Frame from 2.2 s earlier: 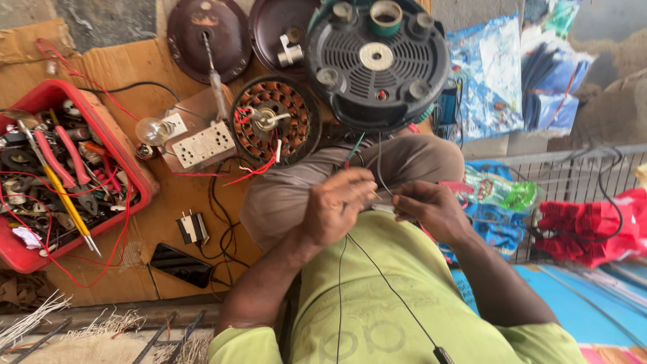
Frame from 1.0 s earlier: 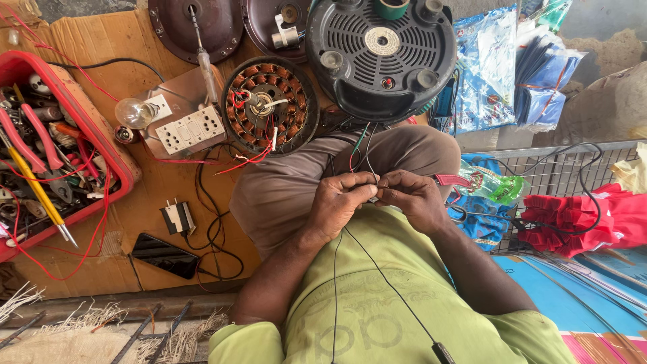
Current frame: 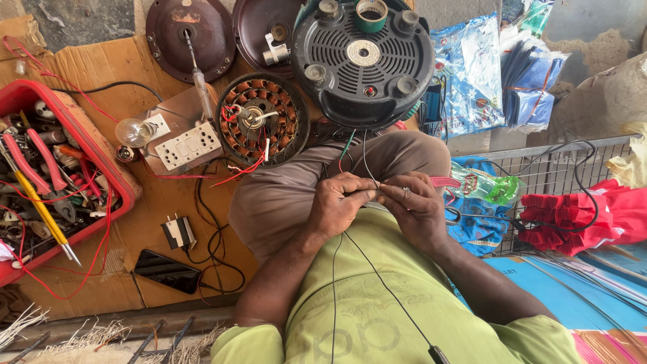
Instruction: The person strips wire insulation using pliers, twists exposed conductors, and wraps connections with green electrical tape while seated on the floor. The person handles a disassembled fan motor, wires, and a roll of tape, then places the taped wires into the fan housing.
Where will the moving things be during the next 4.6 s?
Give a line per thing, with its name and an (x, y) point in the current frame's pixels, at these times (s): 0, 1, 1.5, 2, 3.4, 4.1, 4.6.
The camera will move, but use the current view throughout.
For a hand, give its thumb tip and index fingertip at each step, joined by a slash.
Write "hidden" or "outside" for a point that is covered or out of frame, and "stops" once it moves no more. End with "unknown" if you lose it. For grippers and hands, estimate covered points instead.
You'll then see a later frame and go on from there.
right hand: (380, 201)/(381, 186) (387, 189)/(380, 193) (382, 192)/(377, 197) (381, 200)/(385, 187) (381, 202)/(378, 190) (384, 200)/(380, 188) (387, 187)/(382, 194)

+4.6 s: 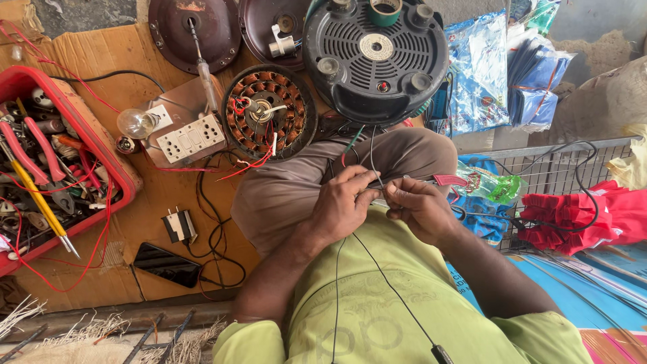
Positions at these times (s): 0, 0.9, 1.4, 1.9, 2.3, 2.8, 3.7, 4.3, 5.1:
left hand: (373, 192)/(375, 176) (363, 192)/(365, 188) (364, 194)/(366, 189) (364, 197)/(366, 190) (371, 197)/(372, 188) (369, 197)/(371, 186) (370, 200)/(373, 191) (374, 199)/(376, 190) (361, 205)/(362, 198)
right hand: (393, 186)/(387, 192) (415, 171)/(404, 185) (392, 186)/(387, 191) (391, 175)/(392, 194) (392, 192)/(390, 184) (389, 197)/(391, 185) (403, 182)/(385, 183) (399, 181)/(391, 180) (384, 184)/(376, 198)

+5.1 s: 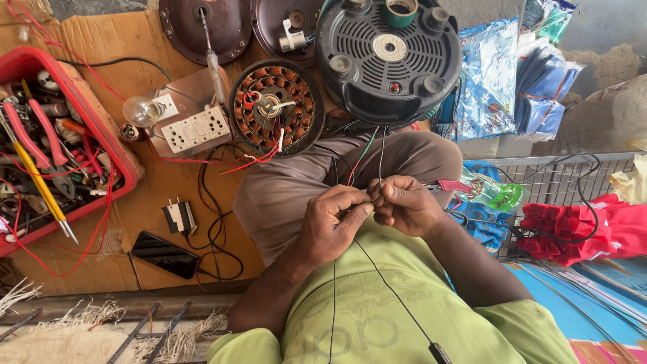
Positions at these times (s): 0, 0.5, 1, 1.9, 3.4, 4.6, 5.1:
green electrical tape roll: (399, 11) (399, 11) (399, 11) (483, 133) (368, 195) (362, 210) (356, 184)
thin spliced appliance wires: (380, 176) (379, 177) (369, 180) (381, 170) (369, 175) (360, 184) (372, 168)
left hand: (368, 206)/(369, 199) (363, 203)/(362, 194) (358, 206)/(358, 200) (365, 179)/(370, 172) (353, 190)/(355, 182) (344, 200)/(347, 195) (346, 196)/(346, 202)
right hand: (391, 187)/(383, 200) (381, 190)/(375, 193) (395, 195)/(394, 188) (486, 143)/(474, 139) (384, 203)/(370, 201) (376, 221)/(371, 218) (397, 183)/(387, 169)

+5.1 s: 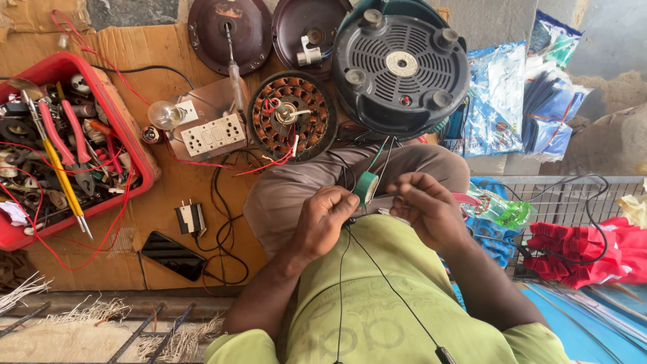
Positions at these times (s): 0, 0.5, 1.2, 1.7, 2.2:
green electrical tape roll: (366, 187) (375, 197) (377, 205) (371, 201) (368, 209)
thin spliced appliance wires: (382, 172) (383, 175) (373, 179) (379, 177) (373, 184)
left hand: (356, 198)/(356, 205) (362, 182)/(354, 196) (352, 201)/(357, 196) (359, 185)/(349, 208) (359, 199)/(359, 194)
right hand: (406, 188)/(397, 175) (372, 218)/(377, 204) (419, 210)/(403, 171) (373, 224)/(376, 208) (375, 228)/(379, 217)

